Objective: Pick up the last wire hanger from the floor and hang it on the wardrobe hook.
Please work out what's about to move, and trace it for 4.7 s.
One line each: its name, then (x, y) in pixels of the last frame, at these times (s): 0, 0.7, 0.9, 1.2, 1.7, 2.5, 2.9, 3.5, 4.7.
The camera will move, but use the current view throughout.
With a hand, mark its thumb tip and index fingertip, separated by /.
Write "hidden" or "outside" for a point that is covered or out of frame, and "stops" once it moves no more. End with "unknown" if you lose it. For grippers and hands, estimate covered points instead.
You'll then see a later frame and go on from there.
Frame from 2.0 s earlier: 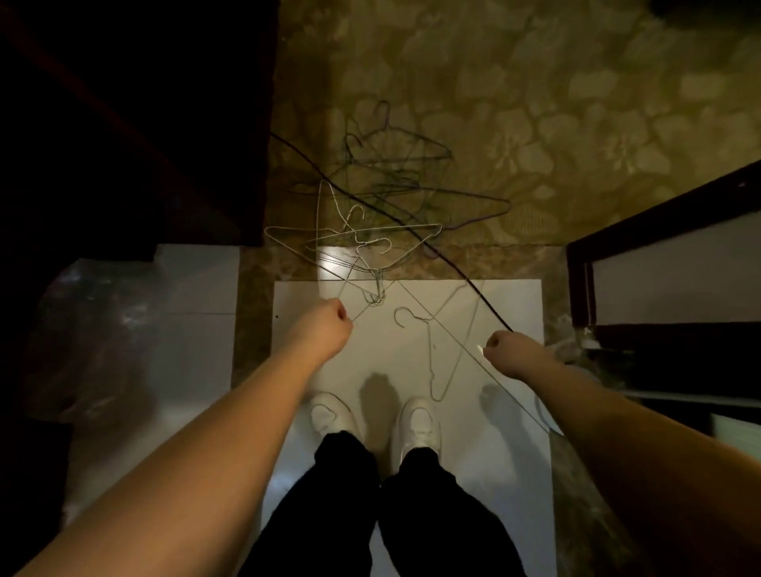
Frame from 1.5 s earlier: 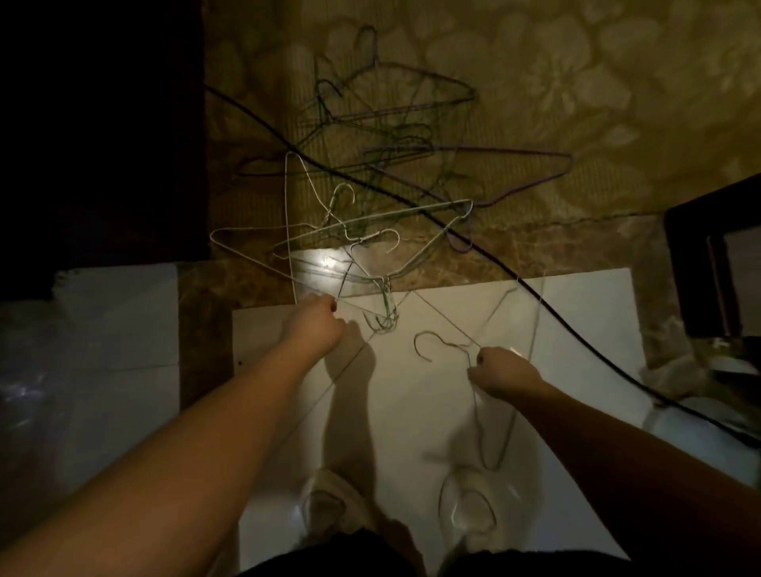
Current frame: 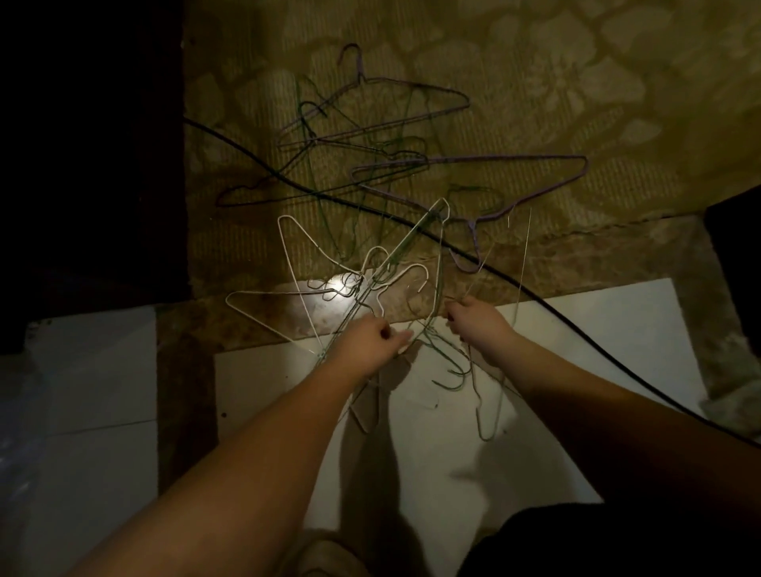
bunch of wire hangers: (363, 303) (363, 288) (365, 289) (377, 300) (378, 316) (291, 222) (255, 263) (142, 255) (63, 223)
thin bare metal hanger: (496, 327) (480, 346) (473, 347) (467, 357) (459, 341) (465, 119) (341, 253) hidden hidden
left hand: (411, 331)/(390, 341) (414, 346)/(419, 332) (395, 331)/(392, 319) (417, 337)/(408, 324) (444, 325)/(436, 327) (351, 241)/(340, 251) (325, 238)/(346, 241) (197, 283)/(220, 279) (108, 267)/(74, 280)
right hand: (447, 302)/(442, 314) (428, 333)/(421, 336) (427, 314)/(423, 318) (436, 334)/(428, 334) (435, 326)/(427, 321) (435, 138)/(430, 168) (328, 167)/(324, 209) (383, 140)/(377, 157) (306, 70)/(375, 139)

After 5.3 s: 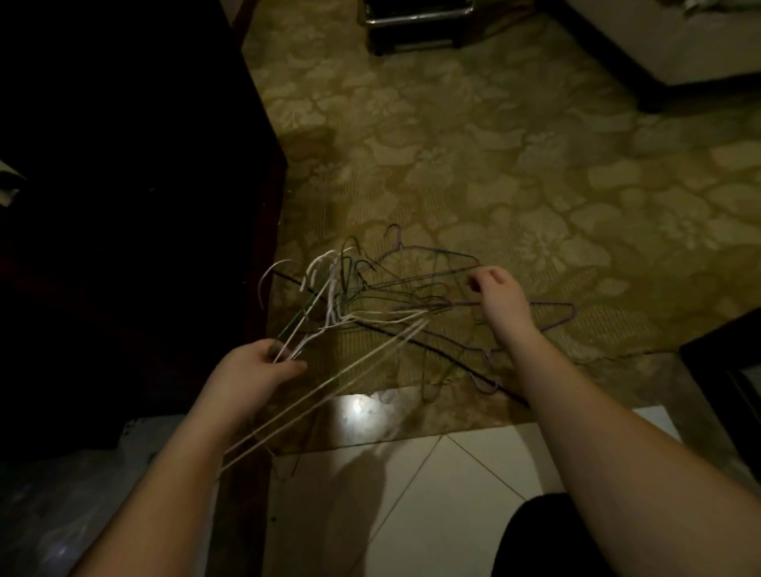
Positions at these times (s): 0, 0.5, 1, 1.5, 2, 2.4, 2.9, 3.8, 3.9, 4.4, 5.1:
bunch of wire hangers: (315, 345) (301, 384) (301, 384) (287, 371) hidden hidden hidden hidden hidden hidden hidden
purple wire hanger: (482, 324) (482, 324) (486, 347) (493, 338) hidden hidden hidden hidden hidden hidden hidden
left hand: (307, 360)/(299, 365) (319, 367)/(315, 374) (317, 361)/(314, 372) (306, 348)/(302, 362) unknown
right hand: (475, 270)/(463, 278) (490, 406)/(488, 394) (506, 424)/(500, 416) (509, 320)/(520, 326) (383, 95)/(367, 158) unknown

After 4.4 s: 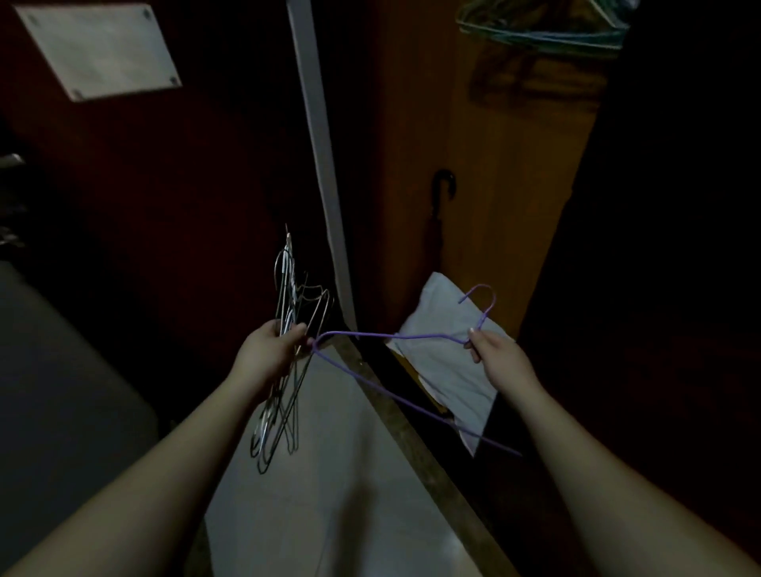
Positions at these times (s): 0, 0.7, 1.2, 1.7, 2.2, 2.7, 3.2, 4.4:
bunch of wire hangers: (285, 351) (301, 183) (337, 102) (386, 53) (409, 53) (406, 54) (388, 64) (379, 88)
purple wire hanger: (428, 375) (403, 201) (465, 106) (528, 8) outside (536, 2) outside (513, 0)
left hand: (305, 322)/(303, 332) (309, 152)/(316, 166) (344, 66)/(349, 77) (394, 19)/(395, 28) (417, 18)/(420, 27) (414, 18)/(415, 27) (398, 31)/(401, 40) (395, 53)/(396, 66)
right hand: (472, 329)/(470, 357) (430, 163)/(431, 184) (485, 49)/(490, 74) outside outside outside outside (396, 43)/(397, 55)

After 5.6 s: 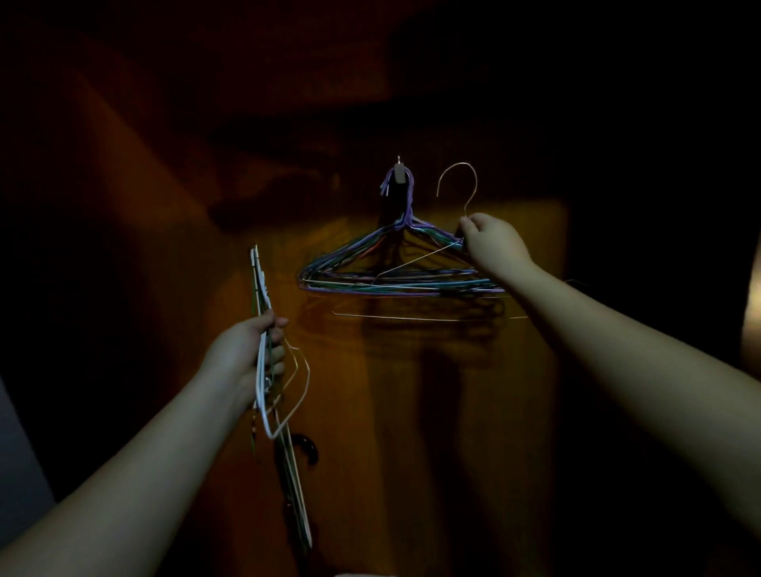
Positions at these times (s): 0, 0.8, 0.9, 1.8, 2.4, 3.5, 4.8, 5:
bunch of wire hangers: (271, 375) (286, 361) (284, 362) (286, 364) (272, 381) (250, 461) (266, 452) (255, 447)
thin bare metal hanger: (458, 280) (421, 254) (419, 261) (414, 258) (411, 262) (405, 270) stops
white wire hanger: hidden hidden hidden hidden hidden (283, 447) (356, 436) (372, 406)
left hand: (275, 312)/(290, 322) (291, 296)/(302, 309) (289, 299)/(301, 311) (293, 302)/(305, 316) (279, 316)/(293, 329) (279, 384)/(290, 409) (271, 385)/(285, 392) (266, 390)/(278, 396)
right hand: (462, 216)/(458, 230) (416, 189)/(416, 197) (413, 198)/(412, 206) (406, 205)/(410, 220) (405, 211)/(414, 223) (284, 360)/(301, 377) (343, 353)/(358, 374) (369, 322)/(370, 340)

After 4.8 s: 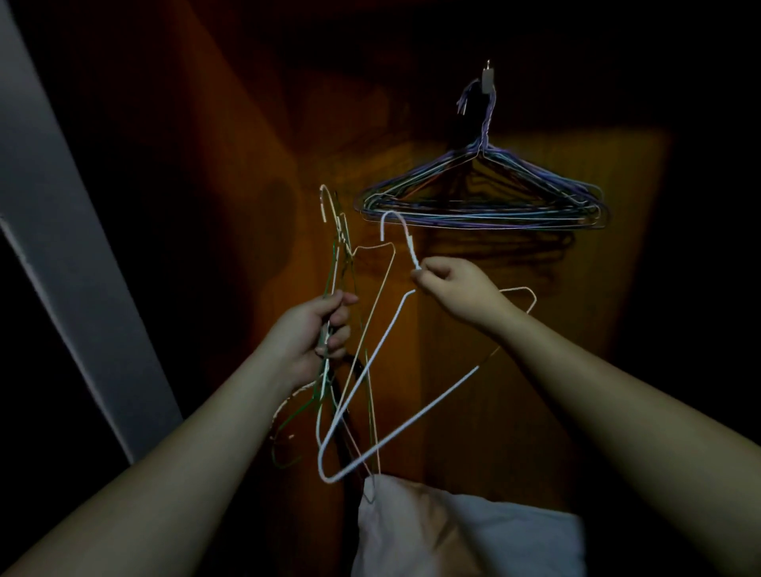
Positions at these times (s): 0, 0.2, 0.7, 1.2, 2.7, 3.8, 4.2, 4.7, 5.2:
bunch of wire hangers: (337, 351) (326, 346) (323, 325) (345, 300) (345, 316) (348, 370) (358, 386) (335, 372) (349, 331)
white wire hanger: (422, 345) (438, 320) (529, 225) (516, 165) (491, 192) stops
white wire hanger with peeling coating: hidden hidden hidden hidden hidden (378, 335) (402, 339) (459, 312) (513, 245)
left hand: (342, 294)/(355, 301) (336, 299)/(348, 306) (328, 275)/(340, 279) (345, 250)/(358, 253) (349, 266)/(361, 269) (370, 302)/(382, 315) (364, 312)/(376, 318) (321, 311)/(330, 309) (342, 268)/(357, 272)
right hand: (410, 272)/(423, 294) (439, 243)/(437, 263) (533, 163)/(531, 186) (518, 98)/(515, 112) (488, 124)/(506, 128) (372, 257)/(381, 273) (388, 255)/(392, 275) (452, 239)/(451, 252) (518, 173)/(515, 201)

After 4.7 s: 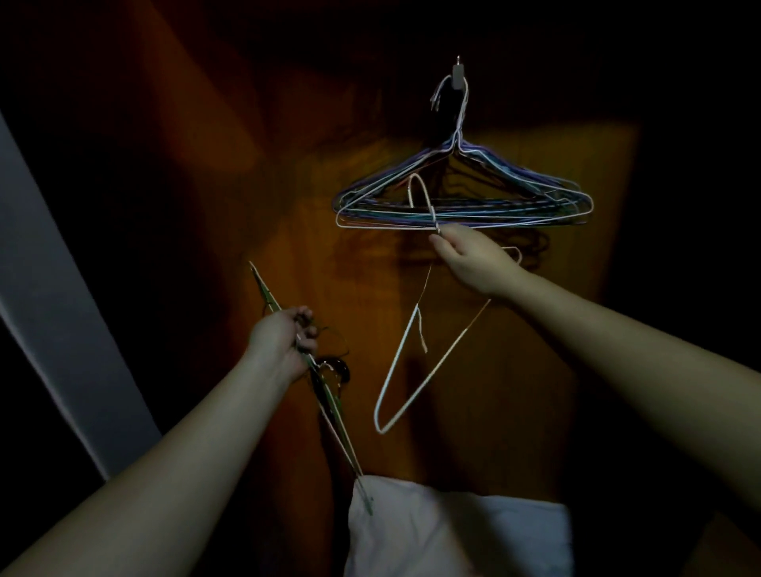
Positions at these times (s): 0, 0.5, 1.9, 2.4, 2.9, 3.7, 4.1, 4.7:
bunch of wire hangers: (315, 375) (327, 332) (351, 280) (347, 289) (314, 318) (313, 358) (317, 369) (315, 383)
white wire hanger with peeling coating: (438, 309) (489, 240) (471, 188) (464, 189) stops
green wire hanger: hidden hidden (358, 264) (355, 267) (323, 294) (342, 290) (355, 294) (385, 361)
left hand: (299, 313)/(308, 311) (319, 269)/(334, 272) (348, 218)/(364, 222) (345, 225)/(361, 231) (322, 261)/(336, 270) (333, 290)/(344, 302) (344, 298)/(356, 314) (317, 318)/(335, 321)
right hand: (429, 236)/(428, 249) (491, 168)/(491, 197) (464, 119)/(462, 133) (462, 121)/(467, 144) (424, 148)/(435, 147) (361, 247)/(351, 247) (366, 248)/(364, 261) (362, 308)/(347, 314)

